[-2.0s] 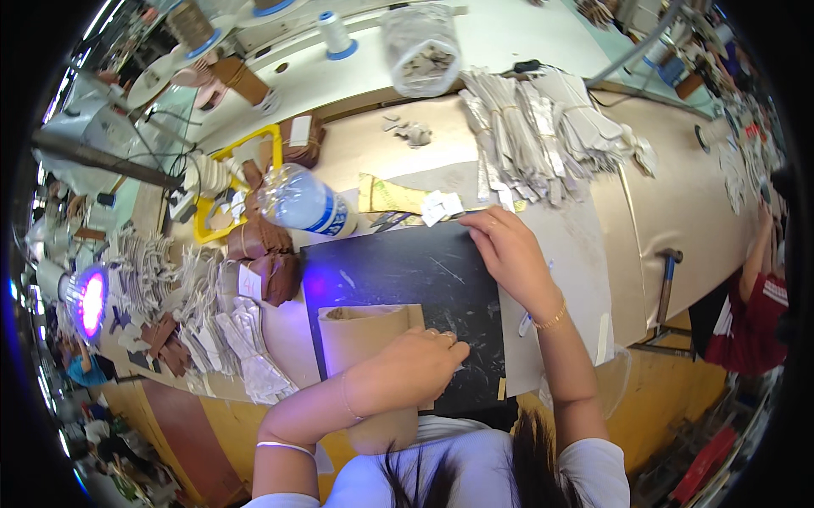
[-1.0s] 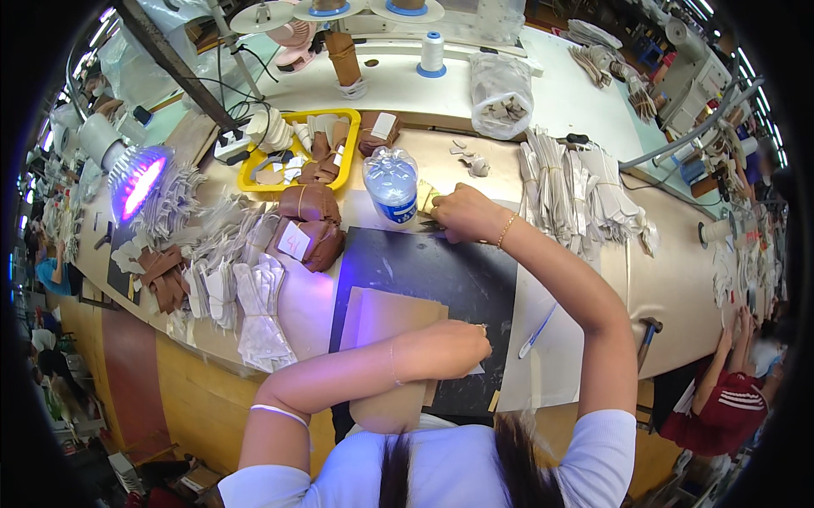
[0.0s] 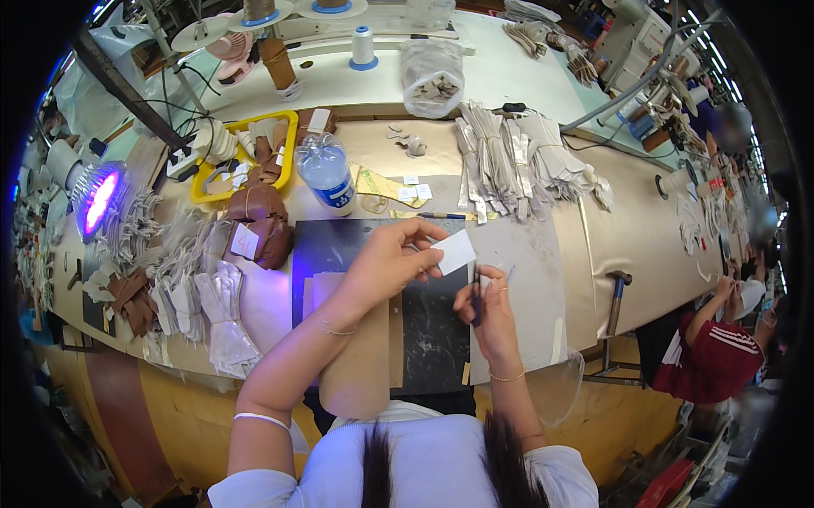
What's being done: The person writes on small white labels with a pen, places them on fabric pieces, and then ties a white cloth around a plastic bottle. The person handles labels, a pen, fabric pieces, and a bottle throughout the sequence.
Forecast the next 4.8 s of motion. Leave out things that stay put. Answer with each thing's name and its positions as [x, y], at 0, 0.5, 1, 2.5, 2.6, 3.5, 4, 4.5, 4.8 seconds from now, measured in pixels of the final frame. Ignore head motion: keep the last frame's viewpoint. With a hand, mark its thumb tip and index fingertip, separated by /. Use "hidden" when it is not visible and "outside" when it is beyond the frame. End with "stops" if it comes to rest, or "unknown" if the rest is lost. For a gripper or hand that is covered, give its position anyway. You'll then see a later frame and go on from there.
dark thread snips: [477, 295] [463, 300] [461, 298] hidden hidden [428, 268] [411, 241] [388, 208] [388, 208]
small white paper label: [454, 251] [454, 269] [454, 273] [440, 304] [441, 307] [428, 327] [428, 327] [435, 310] [437, 296]
small white paper label: hidden hidden hidden [386, 211] [386, 211] [405, 205] [420, 217] [435, 230] [436, 237]
left hand: [442, 253]/[444, 237] [446, 266]/[445, 254] [446, 270]/[444, 261] [437, 297]/[440, 289] [436, 302]/[436, 296] [420, 318]/[423, 317] [420, 316]/[423, 316] [425, 306]/[435, 300] [428, 294]/[429, 293]
right hand: [489, 278]/[474, 275] [472, 278]/[454, 297] [466, 276]/[452, 290] [393, 214]/[402, 197] [413, 231]/[420, 214] [405, 210]/[403, 202] [423, 251]/[429, 239] [429, 237]/[430, 227] [493, 262]/[489, 243]

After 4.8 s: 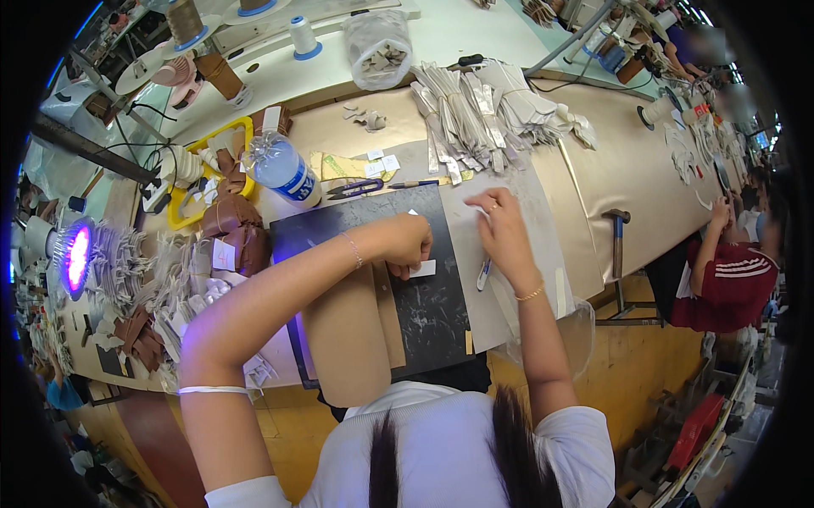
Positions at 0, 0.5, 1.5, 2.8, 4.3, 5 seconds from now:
blue and white pen: [485, 271] [495, 277] [472, 270] [426, 244] [473, 260] [468, 258]
small white paper label: [411, 208] [415, 220] [418, 222] [419, 220] [425, 266] [421, 264]
left hand: [414, 268]/[415, 266] [407, 261]/[414, 251] [416, 325]/[423, 285] [422, 315]/[429, 289] [440, 329]/[445, 308] [431, 329]/[441, 314]
right hand: [476, 222]/[468, 203] [510, 256]/[506, 253] [430, 250]/[446, 269] [422, 226]/[428, 205] [434, 247]/[451, 262] [431, 247]/[447, 262]

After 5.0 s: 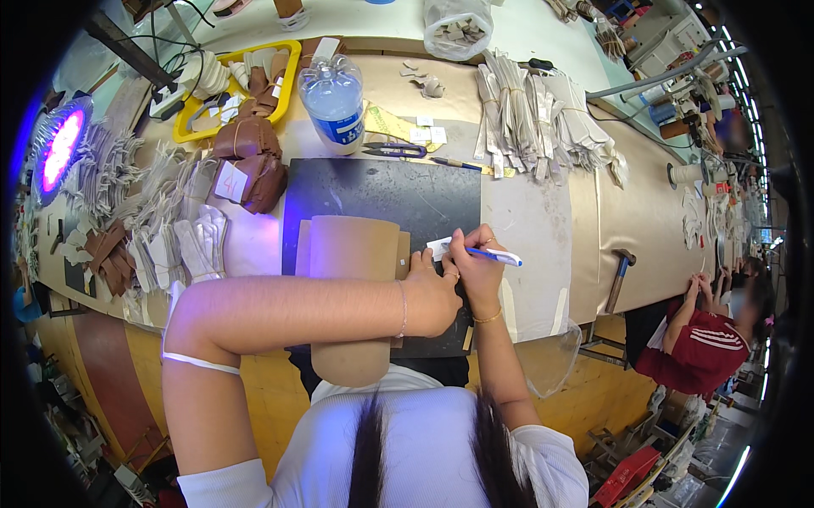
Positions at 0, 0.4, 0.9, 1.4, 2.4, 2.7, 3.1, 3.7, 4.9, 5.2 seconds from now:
blue and white pen: [491, 254] [510, 255] [526, 248] [504, 232] [509, 252] stops
small wooden drawer: hidden hidden hidden hidden hidden hidden hidden [344, 334] [338, 347] [326, 348]
left hand: [435, 315]/[444, 301] [433, 307]/[448, 290] [443, 258]/[455, 242] [430, 268]/[444, 252] [452, 145]/[449, 119] [470, 305]/[496, 204] [290, 385]/[288, 385] [349, 351]/[345, 345] [318, 351]/[317, 348] [305, 348]/[305, 346]
right hand: [455, 232]/[467, 251] [483, 229]/[491, 251] [506, 246]/[512, 240] [500, 247]/[506, 246] [455, 388]/[464, 385] [466, 385]/[471, 380] [479, 362]/[484, 354] [322, 328]/[339, 282] [342, 318]/[349, 311] [362, 311]/[373, 300]

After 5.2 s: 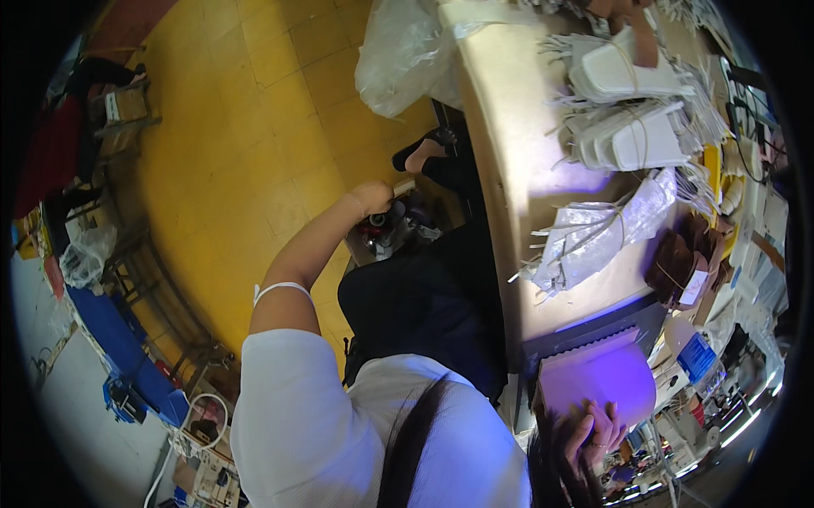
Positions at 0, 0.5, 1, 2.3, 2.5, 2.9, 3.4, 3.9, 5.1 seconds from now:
plastic bottle with blue label: [694, 354] [694, 354] [694, 354] [694, 354] [693, 357] [686, 385] [654, 452] [636, 456] [620, 440]
white cloth bundle: hidden hidden hidden [319, 332] [306, 394] [543, 480] [637, 393] stops
left hand: [386, 207]/[384, 203] [399, 252]/[396, 245] [399, 243]/[398, 236] [233, 450]/[236, 440] outside outside [642, 480]/[682, 446] [623, 455]/[659, 425] [604, 441]/[639, 420]
right hand: [588, 416]/[588, 409] [591, 412]/[591, 406] [592, 416]/[589, 410] [711, 330]/[734, 317] [697, 348]/[721, 329] [681, 386]/[691, 382] [632, 431]/[646, 400] [634, 465]/[638, 465] [627, 450]/[634, 449]

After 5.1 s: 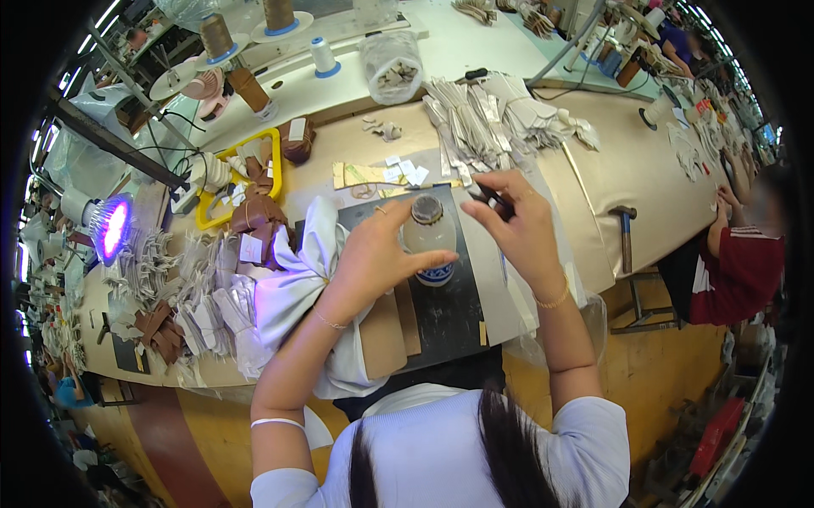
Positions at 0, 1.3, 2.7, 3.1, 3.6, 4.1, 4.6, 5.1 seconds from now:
dark thread snips: [492, 199] [452, 226] [453, 232] [455, 235] [458, 238] [448, 239] hidden hidden
left hand: [448, 258]/[422, 202] [452, 261]/[424, 209] [450, 262]/[425, 216] stops
right hand: [465, 202]/[471, 180] [453, 238]/[461, 227] [454, 245]/[460, 228] [456, 250]/[462, 238] [457, 251]/[463, 234] [454, 253]/[459, 236] [454, 254]/[464, 246] [454, 253]/[460, 237]

